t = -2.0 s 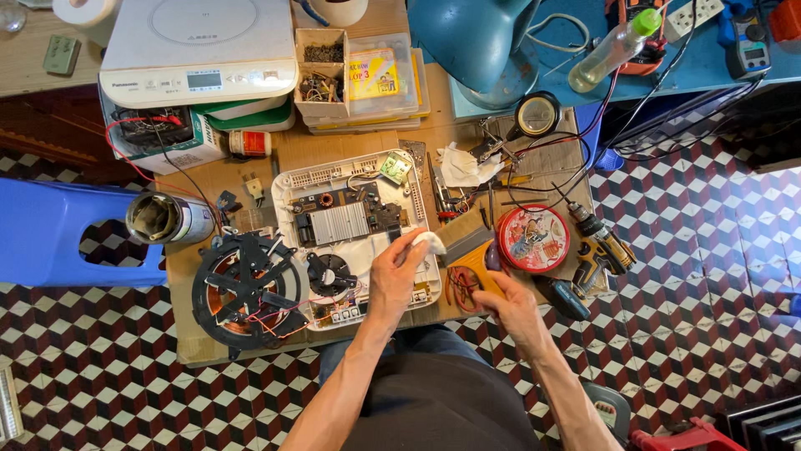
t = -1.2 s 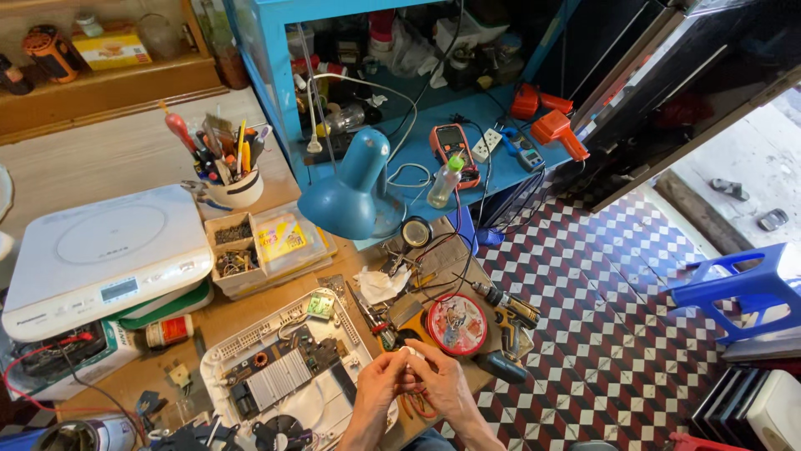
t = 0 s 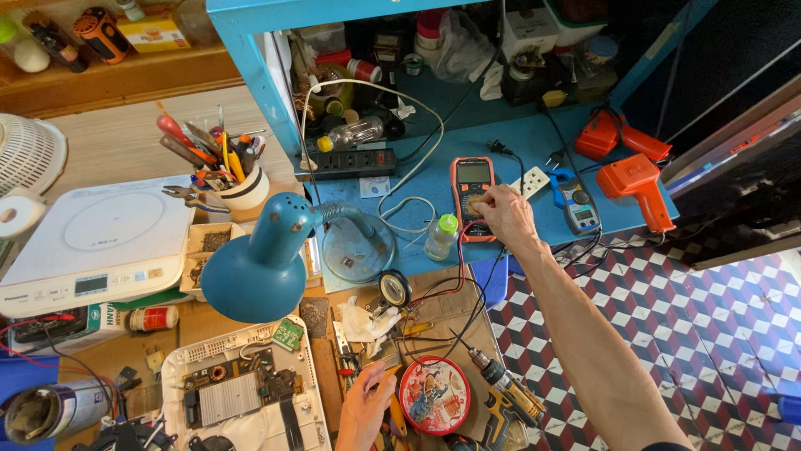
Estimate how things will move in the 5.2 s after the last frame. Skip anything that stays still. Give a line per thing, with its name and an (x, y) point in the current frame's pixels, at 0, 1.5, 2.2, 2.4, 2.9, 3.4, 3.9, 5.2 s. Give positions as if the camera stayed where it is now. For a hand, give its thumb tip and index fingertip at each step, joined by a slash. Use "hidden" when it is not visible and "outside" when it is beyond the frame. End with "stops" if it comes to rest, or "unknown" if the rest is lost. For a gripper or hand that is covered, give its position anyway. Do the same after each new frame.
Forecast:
red multimeter probe with lead: (415, 315) (415, 315) (415, 315) (422, 318) (423, 343) (363, 344) (441, 444) (430, 354)
black multimeter probe with lead: hidden hidden hidden hidden (420, 349) (356, 364) (424, 446) (420, 356)
left hand: (388, 379)/(380, 367) (412, 406)/(408, 397) (396, 423)/(398, 414) (390, 418)/(391, 408) (414, 376)/(397, 349) (351, 368)/(352, 364) outside/(433, 433) (432, 354)/(431, 344)
right hand: (474, 207)/(483, 206) (477, 208)/(481, 206) (448, 299)/(457, 279) (456, 302)/(449, 310) (441, 306)/(430, 317) (494, 268)/(481, 276) (484, 216)/(490, 215) (497, 215)/(492, 204)

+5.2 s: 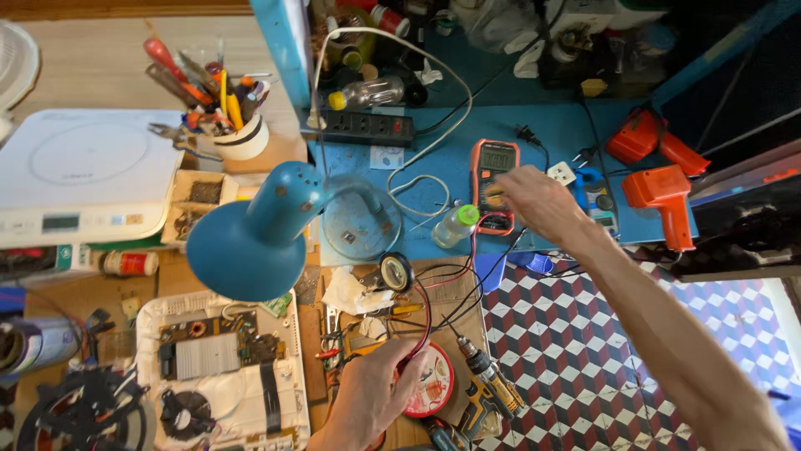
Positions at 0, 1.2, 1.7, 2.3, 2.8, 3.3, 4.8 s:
red multimeter probe with lead: (413, 351) (227, 406) (216, 402) (233, 337) (243, 326) (248, 324) (247, 320)
black multimeter probe with lead: (405, 360) (211, 397) (188, 421) (207, 345) (210, 341) stops
left hand: (419, 361)/(418, 347) (219, 421)/(249, 398) (185, 429)/(201, 405) (197, 355)/(204, 344) (201, 349)/(208, 340) (200, 347)/(208, 338) (204, 338)/(213, 329)
right hand: (507, 204)/(504, 191) outside/(363, 446) (229, 401)/(237, 386) (235, 337)/(246, 330) (244, 325)/(251, 321) (249, 323)/(257, 320) (247, 318)/(248, 314)

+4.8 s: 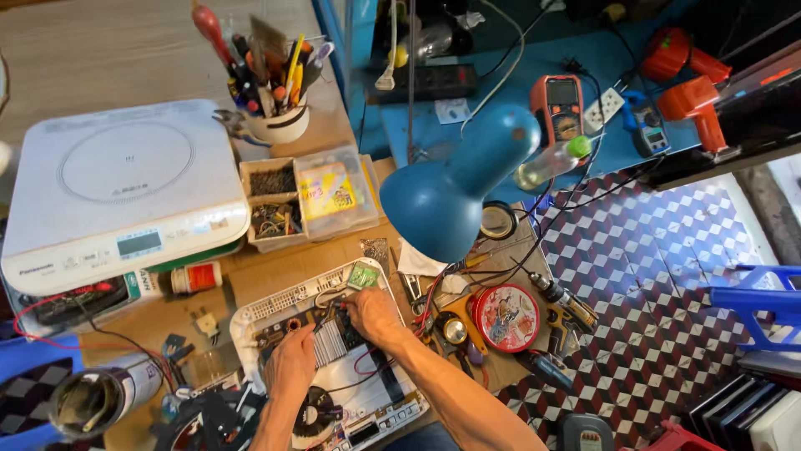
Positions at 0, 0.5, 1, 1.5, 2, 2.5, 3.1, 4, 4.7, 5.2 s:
red multimeter probe with lead: (349, 304) (377, 334) (442, 358) (471, 352) (410, 317) (405, 315) (402, 317) (404, 314) stops
black multimeter probe with lead: (317, 328) (340, 341) (429, 385) (452, 383) (417, 317) (412, 317) stops
left hand: (310, 331)/(311, 321) (339, 349)/(333, 334) (406, 348)/(389, 329) (375, 297)/(350, 278) (377, 288)/(347, 273) (375, 285)/(348, 275) (374, 288)/(347, 276) (344, 303)/(344, 301) (357, 294)/(359, 295) (361, 289)/(361, 291)
right hand: (349, 302)/(345, 299) (377, 336)/(374, 339) (450, 353)/(447, 365) (462, 352)/(460, 358) (406, 323)/(411, 324) (402, 319)/(405, 319) (398, 322)/(407, 322) stops

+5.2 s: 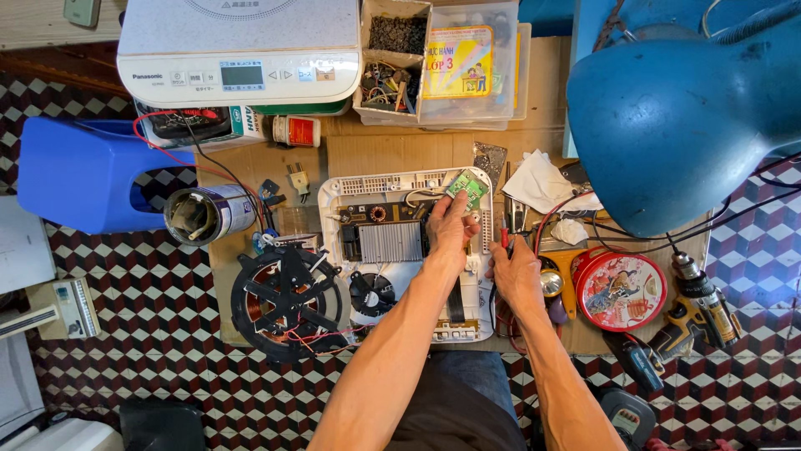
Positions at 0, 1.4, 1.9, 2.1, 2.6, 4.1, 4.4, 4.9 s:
red multimeter probe with lead: (504, 238) (497, 236) (496, 235) (496, 235) (496, 233) (688, 293) (631, 230) (590, 247)
black multimeter probe with lead: (511, 243) (503, 242) (503, 240) (503, 240) (503, 239) (699, 318) (631, 228) (575, 247)
left hand: (463, 194)/(462, 196) (467, 208)/(444, 193) (484, 199)/(454, 175) (484, 198)/(454, 175) (485, 195)/(457, 172) (412, 301)/(419, 290) (416, 315)/(421, 315) (466, 345)/(472, 329)
right hand: (492, 244)/(497, 253) (490, 242)/(494, 250) (489, 242)/(493, 247) (490, 242)/(493, 246) (491, 242)/(496, 247) (660, 330)/(672, 316) (635, 268)/(652, 241) (561, 315)/(562, 290)

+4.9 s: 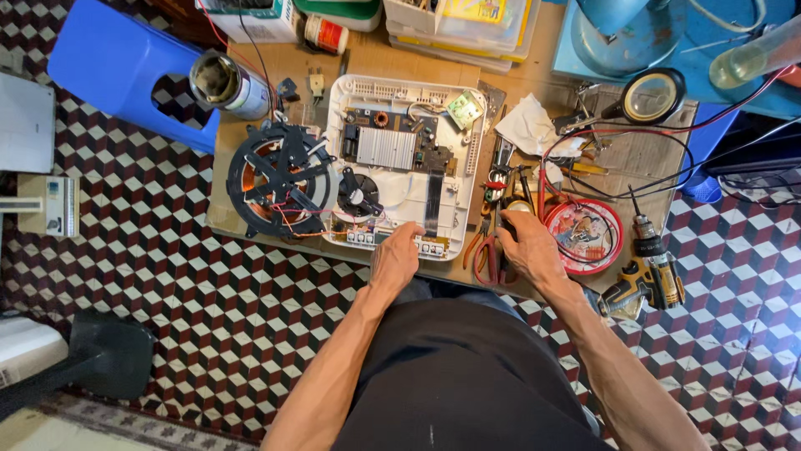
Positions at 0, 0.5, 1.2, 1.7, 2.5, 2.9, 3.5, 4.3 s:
left hand: (412, 240)/(420, 229) (433, 288)/(441, 275) (434, 268)/(437, 256) (424, 251)/(429, 232) (417, 224)/(424, 210) (390, 195)/(387, 201) (351, 207)/(354, 203) (374, 180)/(380, 175)
right hand: (500, 229)/(506, 211) (483, 258)/(484, 246) (489, 274)/(489, 261) (475, 266)/(477, 256) (481, 228)/(487, 225) (468, 156)/(479, 134) (404, 181)/(425, 155) (470, 257)/(471, 254)

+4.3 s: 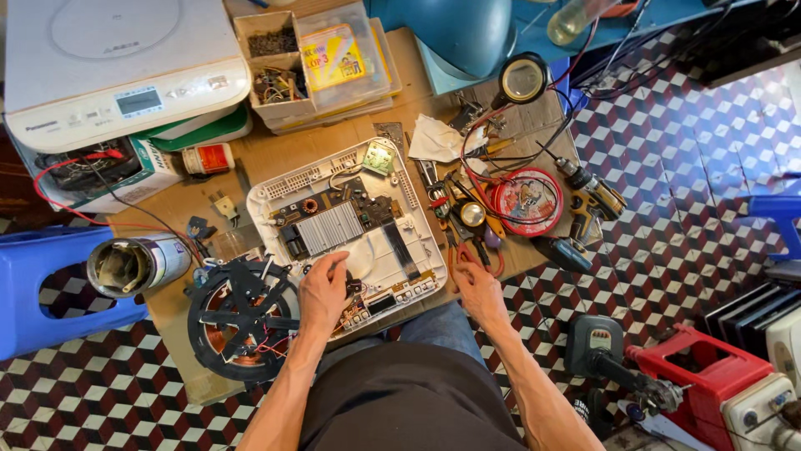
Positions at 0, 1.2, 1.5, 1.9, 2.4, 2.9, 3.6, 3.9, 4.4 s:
yellow-handled paintbrush: (484, 210) (504, 201) (492, 253) (395, 241) (396, 233) (370, 266) (345, 265) (345, 268) (349, 240)
left hand: (343, 262)/(344, 253) (322, 267)/(319, 258) (309, 276)/(306, 267) (310, 288)/(309, 279) (308, 292)/(307, 281) (307, 298)/(305, 289) (320, 311)/(318, 302) (340, 311)/(331, 299) (346, 299)/(334, 293)
right hand: (461, 274)/(458, 270) (505, 199)/(506, 193) (495, 252)/(494, 247) (392, 247)/(390, 238) (392, 248)/(395, 238) (353, 272)/(362, 266) (335, 265)/(342, 264) (328, 270)/(339, 268) (323, 256)/(343, 253)

